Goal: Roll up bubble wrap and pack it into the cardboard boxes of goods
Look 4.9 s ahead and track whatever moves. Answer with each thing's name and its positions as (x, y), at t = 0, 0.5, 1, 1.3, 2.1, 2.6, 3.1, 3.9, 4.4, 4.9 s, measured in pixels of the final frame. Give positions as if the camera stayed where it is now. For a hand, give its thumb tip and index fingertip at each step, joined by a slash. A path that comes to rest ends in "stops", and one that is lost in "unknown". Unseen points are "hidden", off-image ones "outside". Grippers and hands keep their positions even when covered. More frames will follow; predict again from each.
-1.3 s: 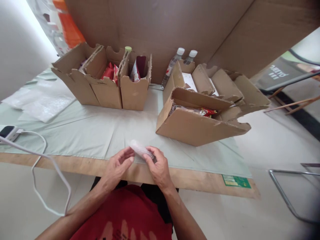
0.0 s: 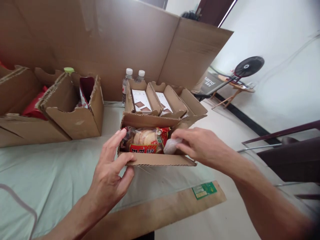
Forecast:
cardboard box with rice cracker packet: (155, 143) (153, 140) (148, 151) (88, 124) (132, 158) (128, 159) (133, 142) (116, 98) stops
cardboard box with maroon and white pouch: (78, 108) (78, 108) (78, 108) (78, 108) (78, 108) (78, 108) (78, 108) (78, 108) (73, 107) (10, 190)
left hand: (127, 162)/(136, 160) (125, 161)/(106, 134) (112, 164)/(113, 142) outside/(7, 125) (78, 159)/(87, 132) (99, 175)/(95, 155) (105, 163)/(105, 145) (94, 152)/(98, 145) (71, 158)/(76, 148) (37, 234)/(30, 210)
right hand: (179, 141)/(176, 143) (199, 141)/(197, 132) (176, 170)/(175, 150) (163, 170)/(159, 134) (154, 206)/(163, 176) (132, 191)/(138, 176) (131, 174)/(136, 170) (94, 138)/(92, 130) (82, 114)/(81, 112) outside

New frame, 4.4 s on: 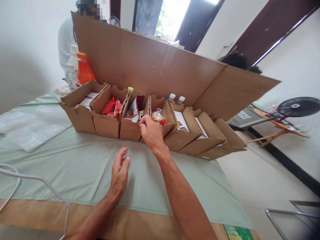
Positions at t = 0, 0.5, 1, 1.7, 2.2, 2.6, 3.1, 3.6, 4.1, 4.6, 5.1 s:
cardboard box with maroon and white pouch: (134, 118) (123, 166) (119, 161) (170, 151) stops
wide bubble wrap sheet: (38, 131) (38, 131) (38, 131) (38, 131) (38, 131) (38, 131) (33, 126) (121, 170) (148, 211) (152, 207) (155, 215)
left hand: (127, 156)/(126, 149) (98, 207)/(90, 186) (110, 219)/(99, 192) (144, 165)/(142, 152) (130, 171)/(131, 157) (107, 203)/(116, 193) (108, 197)/(112, 196) (72, 171)/(87, 169) (126, 189)/(122, 174) (140, 200)/(150, 189) (141, 208)/(150, 198)
right hand: (142, 124)/(140, 123) outside (145, 151)/(144, 142) (183, 169)/(186, 166) (176, 187)/(177, 181) (103, 171)/(97, 169) (14, 151)/(20, 141) (143, 182)/(146, 180) (175, 192)/(172, 189) (160, 196)/(153, 186) (172, 216)/(163, 201)

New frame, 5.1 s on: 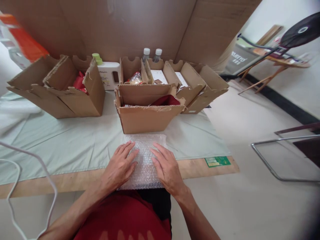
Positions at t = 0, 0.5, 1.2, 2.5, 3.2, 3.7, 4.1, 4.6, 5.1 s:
wide bubble wrap sheet: (142, 161) (146, 161) (144, 160) (139, 165) (127, 167) (126, 165) (124, 160) (130, 158) (128, 158)
left hand: (132, 161)/(139, 152) (140, 159)/(144, 148) (130, 191)/(136, 167) (118, 157)/(116, 151) (123, 140)/(124, 129) (110, 193)/(123, 183) (115, 183)/(121, 179) (118, 170)/(120, 168) (120, 176)/(121, 160)
right hand: (156, 159)/(149, 151) (166, 148)/(164, 139) (173, 186)/(164, 174) (157, 154)/(158, 149) (142, 181)/(139, 162) (139, 178)/(134, 173) (141, 191)/(142, 163) (138, 169)/(137, 162) (138, 174)/(130, 169)

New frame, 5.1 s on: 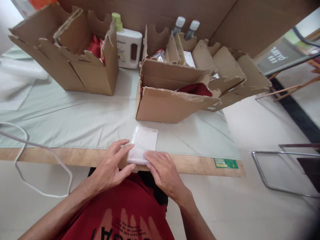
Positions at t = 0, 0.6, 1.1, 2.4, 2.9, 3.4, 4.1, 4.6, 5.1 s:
cardboard box with maroon and white pouch: (173, 95) (173, 95) (173, 95) (179, 89) (176, 88) (178, 83) (175, 93) (151, 124) (178, 133)
wide bubble wrap sheet: (142, 145) (144, 143) (140, 143) (206, 98) (170, 113) (157, 89) (137, 51) stops
left hand: (131, 161)/(133, 146) (135, 139)/(134, 132) (138, 149)/(132, 135) (151, 105)/(160, 98) (150, 108)/(161, 101) (151, 105)/(160, 100) (156, 103)/(142, 82) (116, 132)/(111, 116) (135, 135)/(124, 111)
right hand: (149, 162)/(141, 156) (152, 151)/(154, 142) (149, 151)/(146, 143) (227, 78)/(218, 78) (185, 102)/(186, 107) unknown

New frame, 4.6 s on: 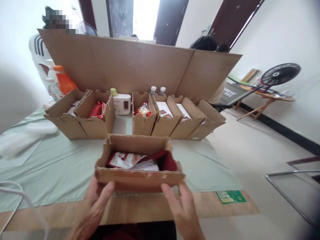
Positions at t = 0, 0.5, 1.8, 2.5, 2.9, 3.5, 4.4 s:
cardboard box with maroon and white pouch: (138, 165) (160, 171) (105, 143) (121, 118) (120, 111) stops
cardboard box with red snack bags: (97, 115) (97, 115) (97, 115) (97, 115) (97, 115) (96, 114) (133, 180)
left hand: (110, 176)/(106, 160) (126, 178)/(117, 156) (110, 185)/(91, 167) (131, 144)/(118, 128) (117, 164)/(115, 152) (97, 185)/(101, 176) (103, 195)/(102, 183)
right hand: (164, 177)/(165, 160) (182, 185)/(196, 164) (127, 134)/(129, 123) (140, 135)/(135, 135) (133, 136)/(129, 138) (97, 120)/(95, 113) (158, 213)/(158, 183)

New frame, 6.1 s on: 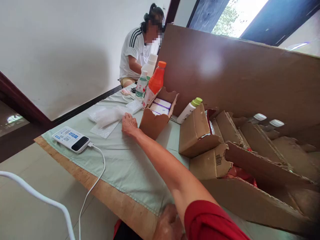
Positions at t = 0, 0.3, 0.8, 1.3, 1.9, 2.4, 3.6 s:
long bubble wrap strip: (134, 107) (146, 155) outside outside outside outside (220, 238)
left hand: outside/(197, 226) (174, 223)/(167, 189) outside outside (196, 236)/(188, 228) (174, 214)/(165, 202) (181, 210)/(178, 195)
right hand: (124, 126)/(120, 121) (162, 166)/(160, 155) outside outside outside outside outside

